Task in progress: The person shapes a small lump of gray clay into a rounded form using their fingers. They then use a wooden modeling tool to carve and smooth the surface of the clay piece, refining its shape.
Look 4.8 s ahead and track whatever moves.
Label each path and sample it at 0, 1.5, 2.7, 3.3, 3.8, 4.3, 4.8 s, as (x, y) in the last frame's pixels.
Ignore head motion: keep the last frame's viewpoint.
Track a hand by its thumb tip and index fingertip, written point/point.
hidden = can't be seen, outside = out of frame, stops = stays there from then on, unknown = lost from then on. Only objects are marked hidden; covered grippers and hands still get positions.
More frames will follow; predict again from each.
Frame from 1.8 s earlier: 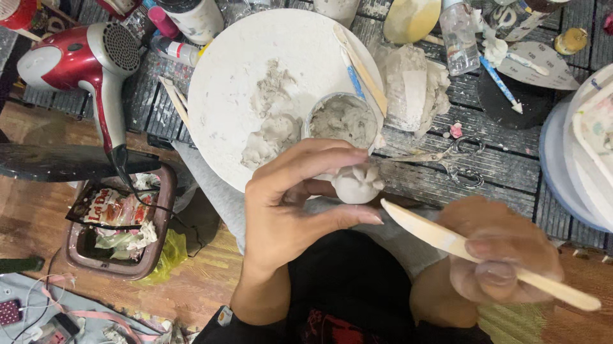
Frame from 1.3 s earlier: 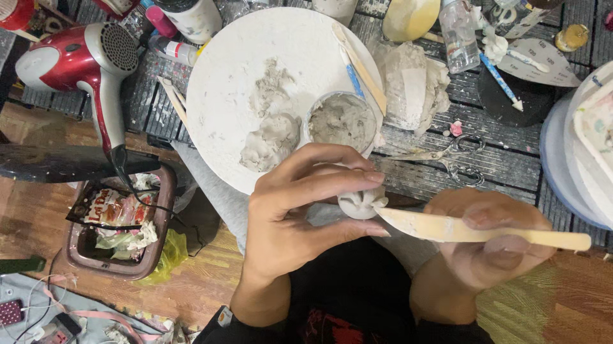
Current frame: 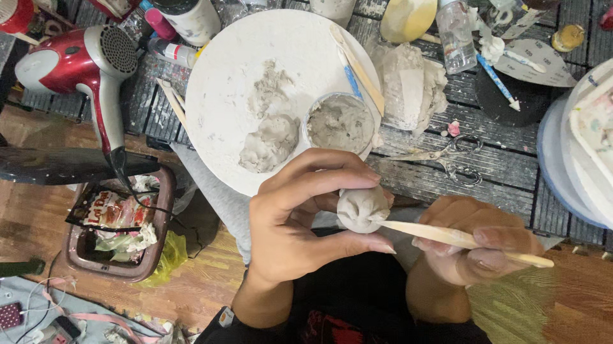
small gray clay figure: (363, 208) (364, 209) (364, 181) (368, 183) (360, 182) (361, 183) (365, 199)
wooden modeling knife: (466, 242) (476, 239) (466, 212) (470, 215) (437, 231) (446, 233) (467, 253)
left hand: (385, 240)/(368, 182) (384, 242)/(367, 196) (375, 211)/(366, 156) (373, 210)/(365, 155) (374, 214)/(355, 155) (374, 215)/(354, 156) (353, 218)/(369, 164)
right hand: (489, 258)/(485, 235) (495, 253)/(490, 235) (483, 221)/(481, 203) (482, 234)/(480, 214) (432, 252)/(437, 227) (448, 260)/(447, 231) (470, 272)/(484, 250)

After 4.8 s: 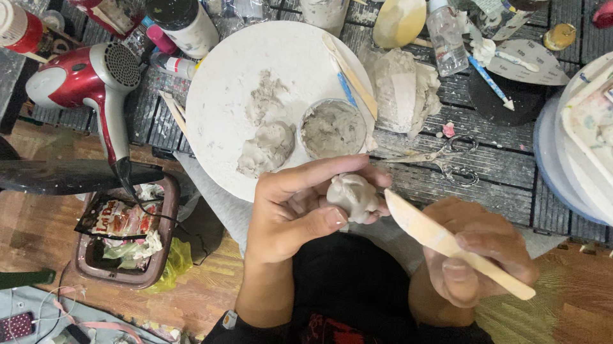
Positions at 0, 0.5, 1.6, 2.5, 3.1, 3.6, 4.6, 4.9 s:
small gray clay figure: (352, 197) (352, 196) (354, 206) (356, 217) (356, 218) (359, 219) (359, 229) (359, 228)
wooden modeling knife: (457, 248) (438, 259) (469, 246) (464, 256) (454, 259) (456, 257) (464, 260) (451, 261)
left hand: (341, 216)/(356, 163) (346, 220)/(357, 164) (362, 243)/(357, 193) (363, 252)/(360, 209) (366, 254)/(363, 210) (366, 255)/(366, 208) (358, 268)/(371, 203) (361, 266)/(370, 207)
right hand: (460, 268)/(473, 245) (436, 274)/(441, 250) (477, 259)/(462, 245) (473, 266)/(462, 253) (468, 272)/(461, 254) (468, 271)/(464, 253) (480, 273)/(460, 262) (466, 274)/(454, 262)

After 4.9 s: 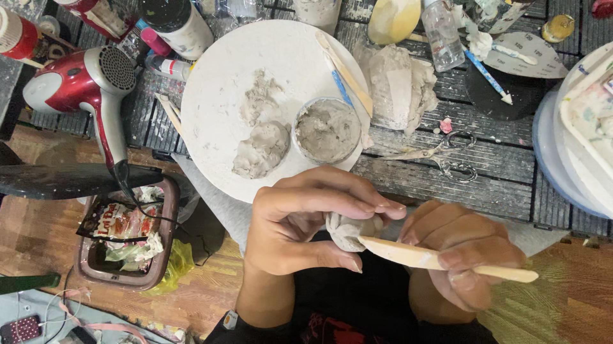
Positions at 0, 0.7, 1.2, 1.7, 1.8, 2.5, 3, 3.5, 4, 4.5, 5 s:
small gray clay figure: (352, 229) (352, 237) (359, 225) (363, 218) (362, 217) (356, 207) (349, 167) (353, 185) (353, 187) (354, 193) (353, 196)
wooden modeling knife: (446, 260) (455, 274) (450, 281) (457, 283) (455, 290) (444, 287) (468, 251) (455, 221) (462, 240) (461, 235) (463, 235)
left hand: (355, 267)/(363, 209) (344, 268)/(361, 215) (352, 260)/(364, 201) (352, 248)/(377, 185) (359, 251)/(377, 184) (367, 233)/(365, 183) (360, 189)/(355, 145) (363, 212)/(357, 157) (364, 218)/(357, 162) (365, 224)/(361, 168) (362, 229)/(358, 175)
right hand: (461, 273)/(449, 260) (473, 290)/(460, 275) (456, 290)/(451, 276) (462, 290)/(459, 273) (454, 292)/(451, 274) (438, 283)/(434, 260) (470, 267)/(462, 236) (451, 216)/(459, 205) (444, 241)/(455, 226) (449, 241)/(454, 219) (456, 243)/(458, 219)

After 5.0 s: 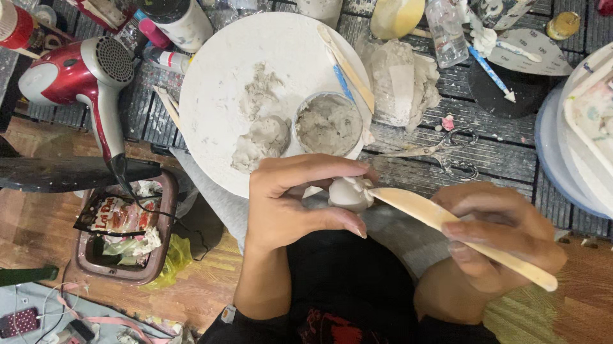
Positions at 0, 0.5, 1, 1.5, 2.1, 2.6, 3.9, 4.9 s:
small gray clay figure: (351, 193) (353, 202) (355, 206) (351, 211) (352, 213) (351, 214) (347, 211) (347, 209)
wooden modeling knife: (462, 234) (466, 255) (453, 257) (466, 267) (468, 266) (471, 272) (465, 282) (464, 270)
left hand: (359, 227)/(355, 172) (351, 237)/(346, 190) (356, 242)/(354, 195) (352, 250)/(351, 199) (356, 255)/(361, 197) (359, 260)/(365, 196) (361, 258)/(364, 195) (355, 253)/(366, 189)
right hand: (454, 243)/(457, 218) (459, 263)/(462, 247) (442, 264)/(441, 252) (464, 274)/(467, 260) (465, 275)/(457, 257) (458, 273)/(456, 261) (447, 273)/(451, 270) (445, 265)/(445, 259)

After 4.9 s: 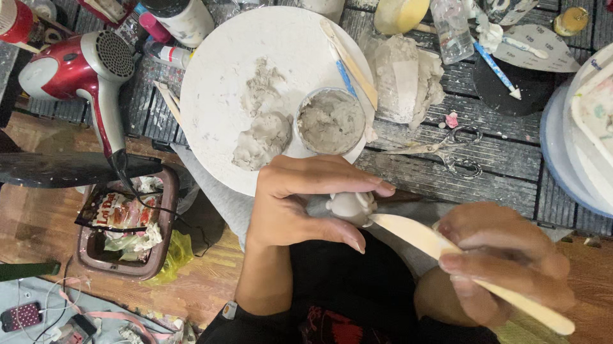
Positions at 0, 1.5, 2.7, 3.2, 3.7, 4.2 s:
small gray clay figure: (351, 206) (357, 204) (354, 202) (353, 199) (359, 203) (362, 186)
wooden modeling knife: (469, 269) (472, 246) (485, 255) (477, 259) (476, 250) (492, 249)
left hand: (359, 251)/(371, 186) (354, 226)/(376, 185) (358, 240)/(372, 182) (361, 232)/(371, 179) (362, 217)/(382, 180) (354, 203)/(370, 172)
right hand: (450, 264)/(450, 258) (466, 254)/(465, 240) (477, 264)/(474, 238) (465, 263)/(461, 236) (467, 254)/(463, 237) (485, 258)/(482, 235)

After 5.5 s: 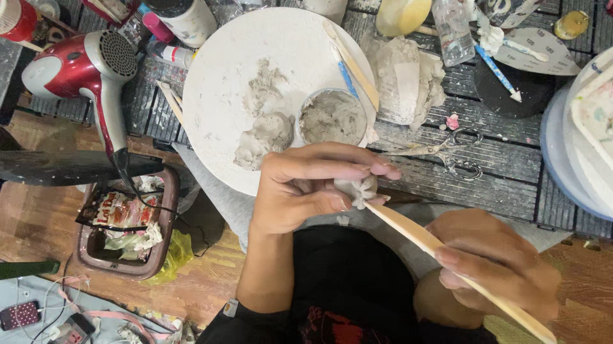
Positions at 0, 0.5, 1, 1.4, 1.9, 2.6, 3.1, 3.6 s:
small gray clay figure: (356, 188) (354, 193) (362, 179) (363, 181) (361, 179) (360, 191) (357, 178) (348, 175)
wooden modeling knife: (458, 269) (463, 279) (476, 258) (459, 257) (453, 265) (444, 277) (424, 271) (420, 273)
left hand: (343, 204)/(357, 177) (343, 214)/(360, 169) (343, 182)/(368, 164) (346, 185)/(367, 168) (345, 183)/(365, 166) (331, 199)/(374, 162) (340, 198)/(367, 153) (330, 191)/(356, 143)
right hand: (437, 271)/(449, 250) (448, 275)/(453, 260) (470, 266)/(482, 240) (448, 264)/(456, 238) (447, 273)/(455, 249) (445, 289)/(452, 264) (402, 278)/(416, 264) (401, 283)/(412, 265)

